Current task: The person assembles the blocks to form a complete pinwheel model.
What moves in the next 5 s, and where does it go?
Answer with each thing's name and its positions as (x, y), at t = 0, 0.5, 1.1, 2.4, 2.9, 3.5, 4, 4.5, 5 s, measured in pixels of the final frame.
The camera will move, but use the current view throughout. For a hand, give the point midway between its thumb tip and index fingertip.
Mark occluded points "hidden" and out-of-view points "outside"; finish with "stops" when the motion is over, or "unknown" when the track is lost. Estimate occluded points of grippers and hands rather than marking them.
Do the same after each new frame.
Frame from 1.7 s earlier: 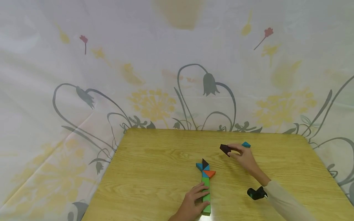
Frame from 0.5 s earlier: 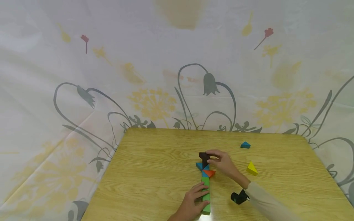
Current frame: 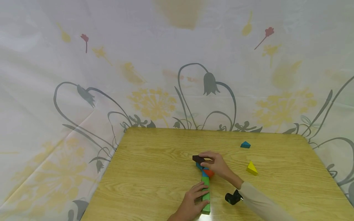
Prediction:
dark brown triangular block: (198, 159) (191, 162) (187, 163) (191, 166) (194, 167) stops
right hand: (201, 159) (195, 161) (190, 163) (191, 163) (194, 164) (196, 166) (201, 157) (207, 163) (206, 163)

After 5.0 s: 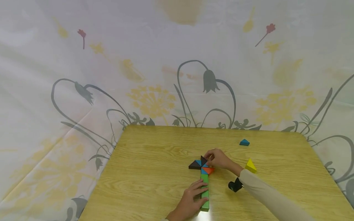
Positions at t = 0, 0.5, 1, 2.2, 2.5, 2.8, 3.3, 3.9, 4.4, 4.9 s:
small blue triangular block: (244, 142) (244, 142) hidden (243, 143) (242, 144) (240, 145) (234, 146) (221, 154) (212, 158) (207, 161)
right hand: (206, 161) (211, 156) (229, 143) (243, 142) (242, 144) (240, 145) (234, 147) (222, 153) (214, 158) (208, 160)

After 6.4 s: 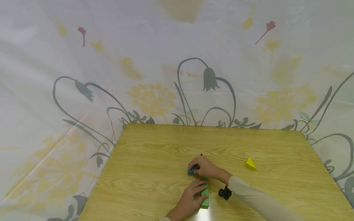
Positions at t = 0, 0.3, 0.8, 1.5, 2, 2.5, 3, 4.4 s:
right hand: (192, 171) (192, 172) (191, 163) (194, 162) (196, 162) (194, 163) (202, 159) (207, 163)

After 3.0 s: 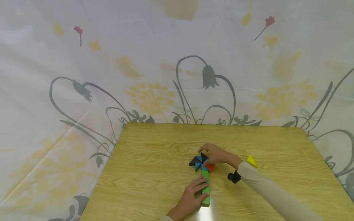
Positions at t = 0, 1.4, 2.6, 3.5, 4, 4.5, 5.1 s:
right hand: (202, 157) (207, 161) (208, 164) (197, 156) (193, 159) (196, 156) (205, 157)

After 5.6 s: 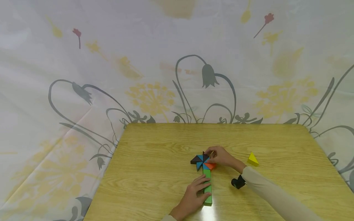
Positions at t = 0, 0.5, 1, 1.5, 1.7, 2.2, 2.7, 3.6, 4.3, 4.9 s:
yellow triangular block: (253, 160) (253, 160) (253, 160) (253, 160) (253, 160) (253, 160) (253, 160) (251, 161) (246, 161) (230, 159)
right hand: (207, 157) (200, 157) (198, 159) (198, 158) (201, 154) (220, 148) (244, 152) (250, 160) (246, 161) (229, 158)

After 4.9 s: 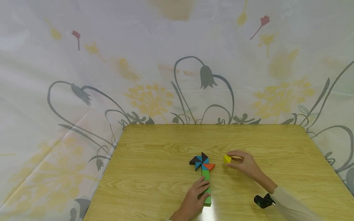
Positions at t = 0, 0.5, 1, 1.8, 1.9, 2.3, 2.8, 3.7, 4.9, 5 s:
yellow triangular block: (227, 159) (216, 161) (203, 167) (196, 172) (195, 173) (194, 174) (193, 177) (193, 180) (197, 175) (197, 175)
right hand: (228, 159) (217, 160) (204, 165) (196, 171) (196, 172) (195, 174) (193, 175) (194, 177) (197, 162) (197, 162)

